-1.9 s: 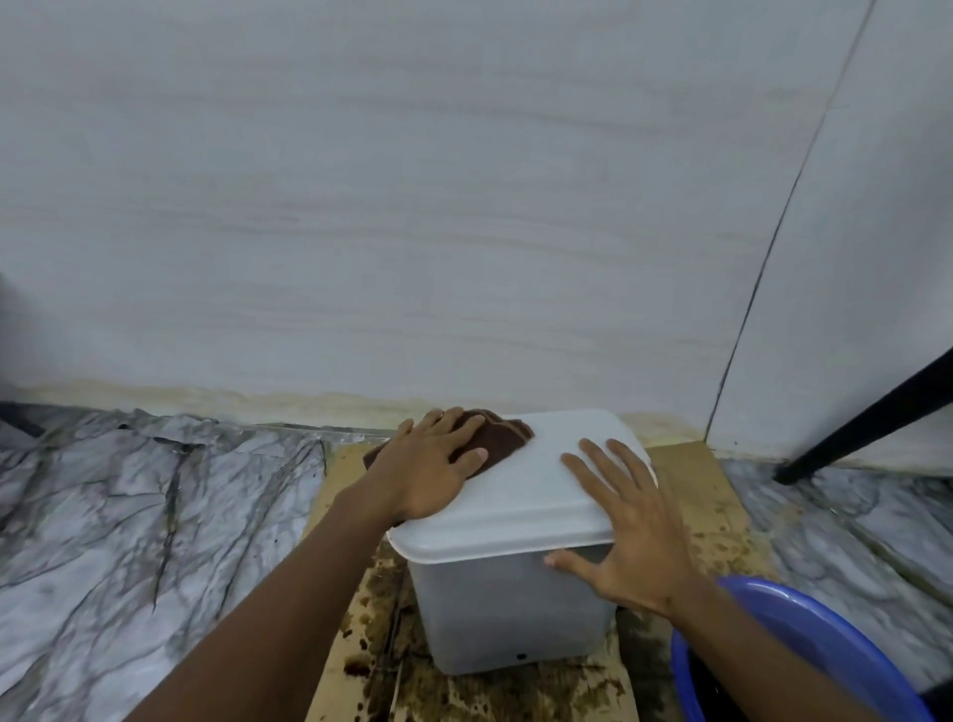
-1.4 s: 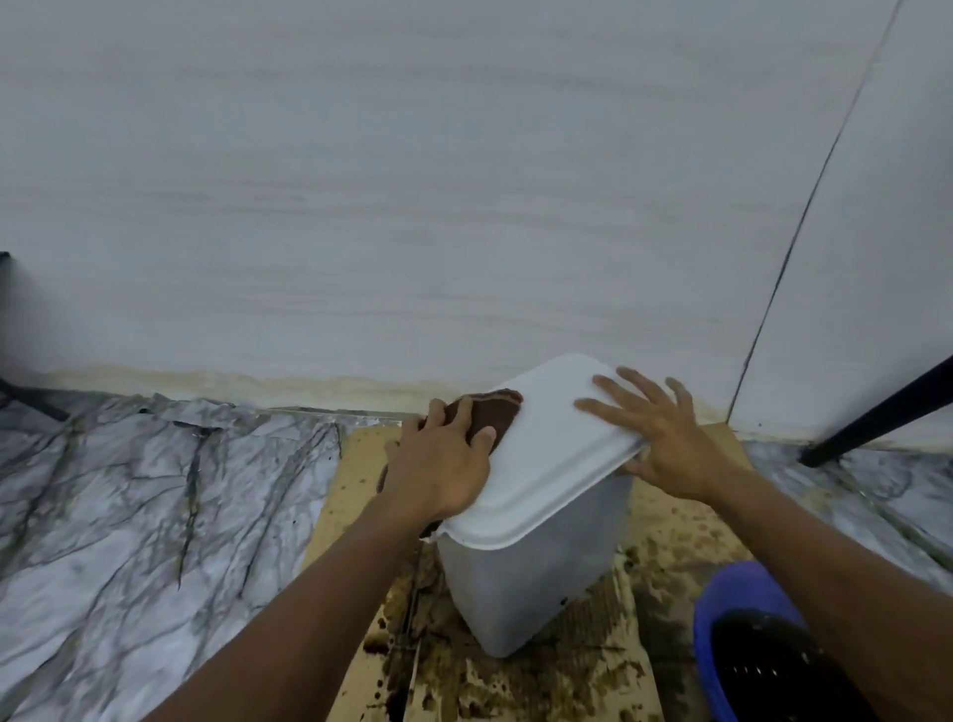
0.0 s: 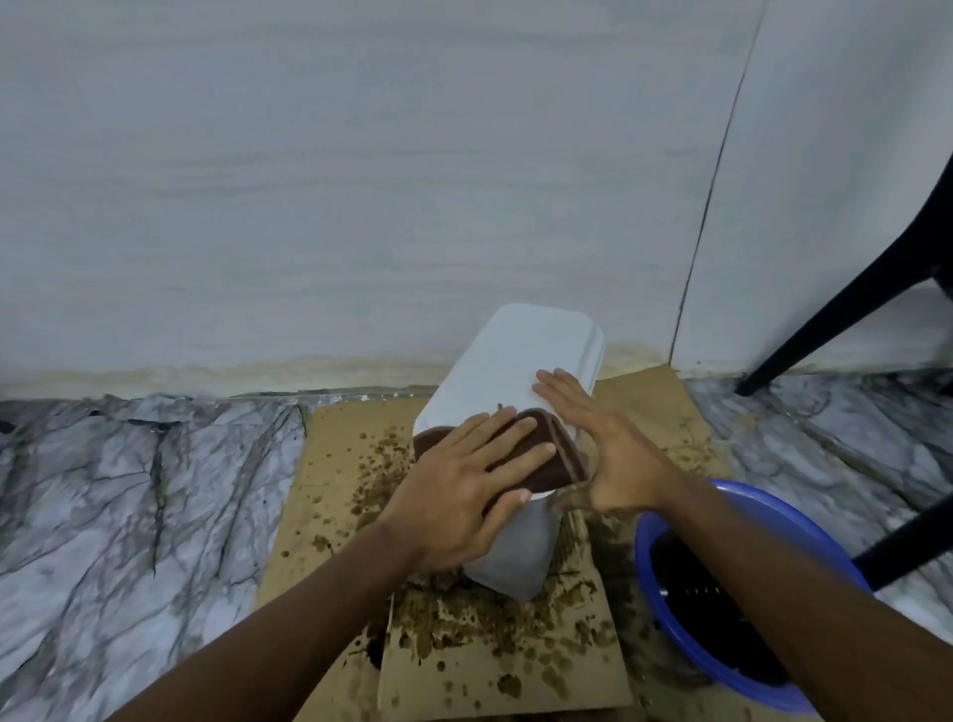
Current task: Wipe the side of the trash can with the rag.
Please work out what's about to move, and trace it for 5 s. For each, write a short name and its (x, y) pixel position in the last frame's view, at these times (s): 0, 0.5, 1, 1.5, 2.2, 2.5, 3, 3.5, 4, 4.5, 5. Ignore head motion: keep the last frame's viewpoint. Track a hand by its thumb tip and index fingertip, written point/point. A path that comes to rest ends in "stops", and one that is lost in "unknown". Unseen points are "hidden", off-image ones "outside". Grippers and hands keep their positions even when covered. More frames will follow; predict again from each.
gray pedal trash can with white lid: (514, 439) (513, 439) (512, 447) (503, 431) (516, 431) (502, 415) (495, 367) (492, 361) stops
brown rag: (514, 451) (509, 461) (452, 405) (455, 418) (505, 398) (480, 352) (451, 323) (488, 316) (507, 357) (514, 397) (506, 367)
left hand: (526, 487)/(546, 442) (510, 484)/(522, 452) (455, 368)/(469, 369) (449, 385)/(444, 383) (510, 417)/(512, 376) (473, 343)/(481, 327) (468, 339)/(448, 303) (507, 336)/(502, 297) (521, 382)/(521, 342) (529, 428)/(546, 388) (517, 392)/(526, 354)
right hand: (540, 501)/(539, 382) (538, 402)/(523, 380) (523, 439)/(557, 374) (524, 411)/(537, 349) (541, 511)/(542, 382) (515, 426)/(510, 330) (481, 280)/(490, 253) (481, 250)/(486, 238) (490, 255)/(495, 242) stops

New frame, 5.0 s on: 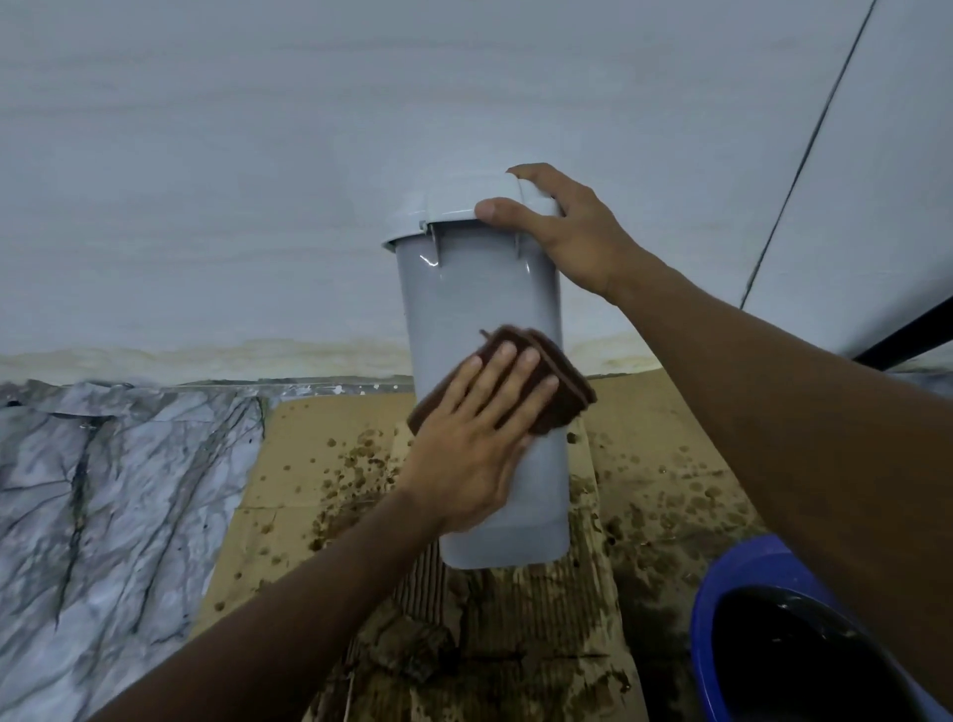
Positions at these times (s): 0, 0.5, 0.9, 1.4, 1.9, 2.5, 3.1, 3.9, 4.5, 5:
gray pedal trash can with white lid: (488, 372) (487, 370) (486, 368) (490, 374) (484, 378) (483, 387) (497, 457) (512, 461) (500, 505) (468, 504)
brown rag: (509, 387) (530, 432) (518, 478) (500, 347) (485, 310) (457, 370) (447, 322) (512, 336) (409, 371) (382, 380)
left hand: (526, 427)/(541, 368) (522, 455)/(545, 403) (552, 523)/(570, 465) (523, 390)/(523, 326) (497, 350)/(491, 286) (472, 402)/(447, 346) (483, 256)/(504, 276) (589, 304)/(604, 341) (444, 303)/(442, 342) (408, 306)/(402, 329)
right hand: (480, 202)/(496, 179) (479, 206)/(496, 182) (481, 207)/(498, 184) (480, 207)/(497, 188) (477, 212)/(493, 193) (480, 216)/(495, 192) (518, 385)/(539, 290) (388, 596)/(478, 468) (650, 604)/(573, 429) (575, 555)/(529, 391)

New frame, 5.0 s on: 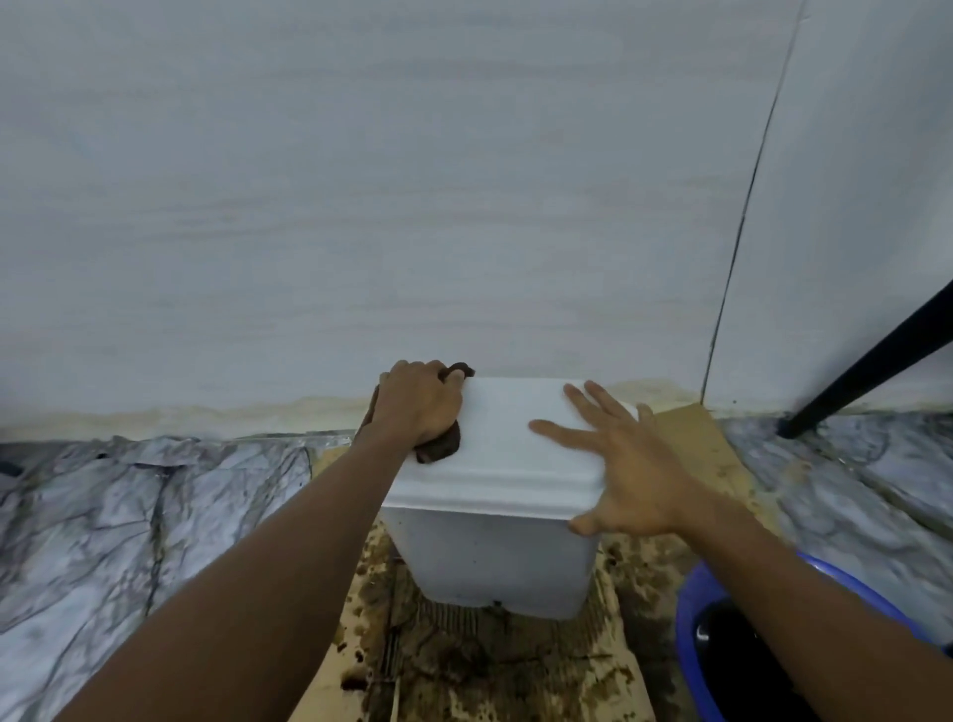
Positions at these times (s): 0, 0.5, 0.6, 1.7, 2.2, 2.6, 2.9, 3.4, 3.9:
gray pedal trash can with white lid: (494, 499) (498, 490) (497, 487) (495, 478) (493, 450) (493, 444) stops
brown rag: (432, 417) (458, 438) (494, 439) (440, 431) (450, 407) (457, 418) (465, 446) (517, 417) (548, 449)
left hand: (451, 366)/(444, 382) (499, 442)/(504, 399) (526, 465)/(537, 417) (475, 381)/(475, 373) (478, 407)/(460, 363) (492, 403)/(451, 374) (498, 449)/(481, 407) (555, 416)/(532, 376) (583, 482)/(586, 437)
right hand: (568, 526)/(533, 418) (562, 485)/(549, 372) (564, 479)/(547, 369) (548, 436)/(541, 371) (534, 373)/(535, 334) (536, 364)/(533, 326) (539, 366)/(534, 326) stops

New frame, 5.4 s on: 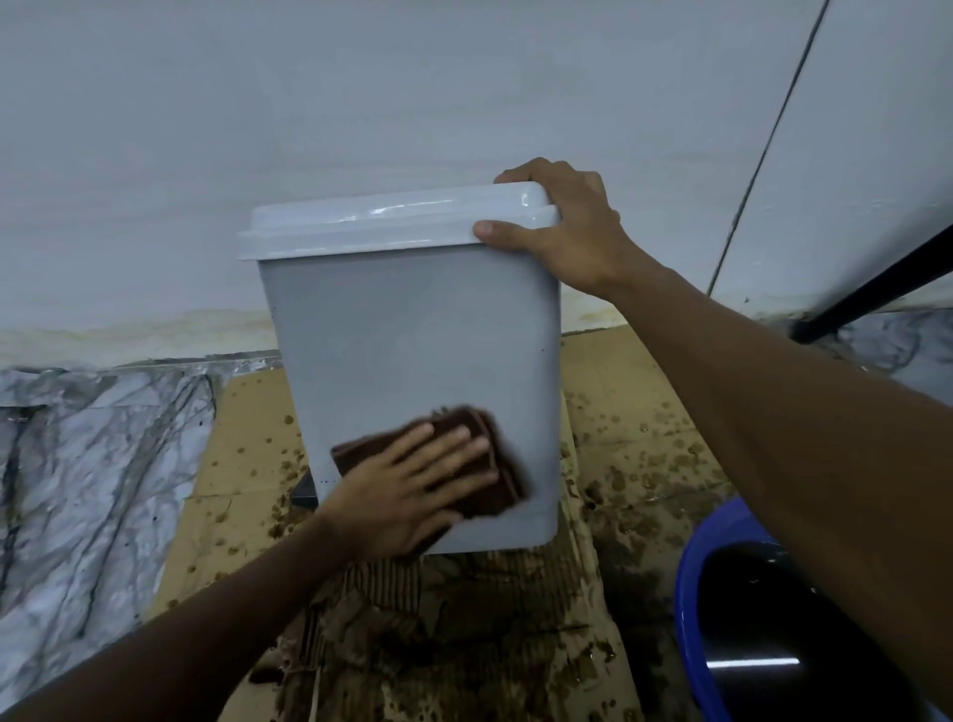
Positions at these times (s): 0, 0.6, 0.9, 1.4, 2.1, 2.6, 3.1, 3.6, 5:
brown rag: (444, 467) (450, 474) (518, 431) (452, 344) (350, 352) (388, 430) (422, 434) (408, 492) (359, 444)
left hand: (459, 499)/(485, 451) (457, 500)/(496, 463) (549, 471)/(584, 424) (502, 352)/(487, 284) (390, 338)/(330, 294) (433, 418)/(382, 370) (463, 418)/(398, 386) (433, 442)/(361, 461) (384, 465)/(378, 403)
right hand: (477, 217)/(498, 186) (478, 217)/(501, 185) (486, 219)/(507, 186) (478, 221)/(502, 187) (468, 232)/(493, 185) (467, 239)/(496, 189) stops

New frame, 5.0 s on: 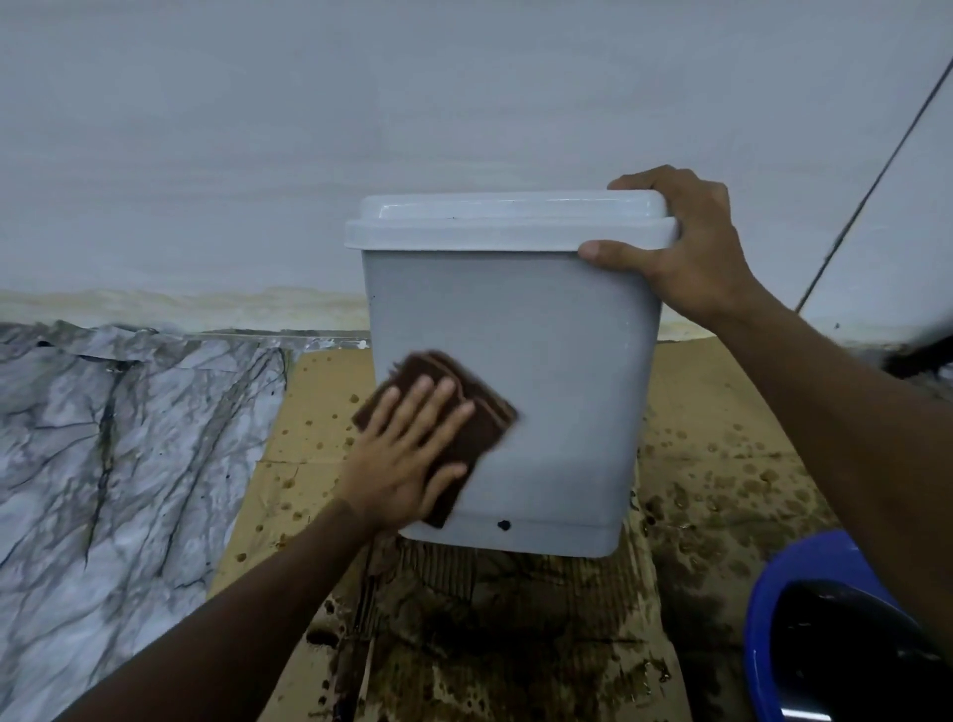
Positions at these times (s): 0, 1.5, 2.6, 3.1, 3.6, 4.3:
gray pedal trash can with white lid: (509, 369) (518, 414) (512, 508) (517, 502) (533, 497) (509, 496)
brown rag: (439, 429) (367, 222) (503, 380) (571, 407) (592, 443) (583, 429)
left hand: (460, 452)/(461, 390) (314, 221)/(353, 198) (559, 419)/(549, 312) (658, 444)/(624, 322) (629, 502)/(665, 435) (655, 499)/(641, 385)
right hand: (585, 239)/(614, 190) (621, 336)/(654, 245) (637, 517)/(689, 343) (671, 525)/(730, 314) (816, 468)/(801, 297) (785, 469)/(754, 330)

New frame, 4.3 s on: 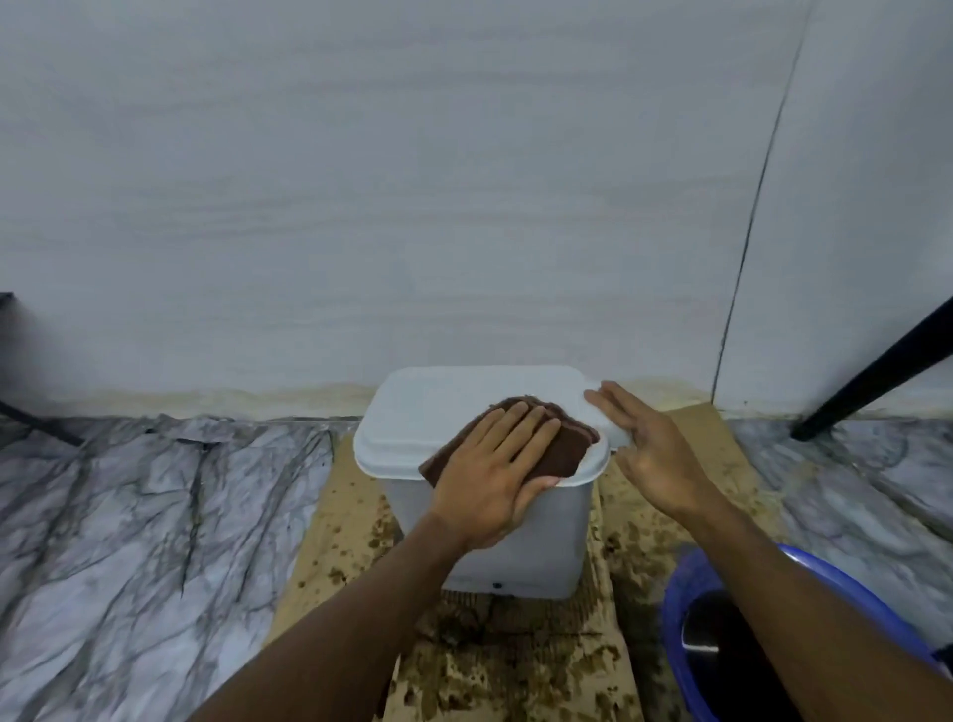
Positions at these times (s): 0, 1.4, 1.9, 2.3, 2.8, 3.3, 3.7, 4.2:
gray pedal trash can with white lid: (484, 481) (494, 484) (504, 493) (505, 506) (514, 500) (523, 448) (541, 415) (547, 415)
brown rag: (517, 442) (432, 455) (482, 476) (474, 479) (497, 489) (506, 374) (531, 380) (552, 403)
left hand: (549, 472)/(544, 421) (428, 399)/(429, 405) (456, 423)/(449, 426) (453, 421)/(457, 435) (483, 435)/(465, 404) (491, 342)/(488, 316) (537, 380)/(521, 336) (583, 410)/(571, 360)
right hand: (621, 462)/(602, 395) (530, 466)/(538, 374) (556, 489)/(529, 387) (481, 551)/(553, 415) (511, 569)/(525, 436) (540, 382)/(533, 323) (568, 310)/(570, 288) (576, 309)/(578, 289)

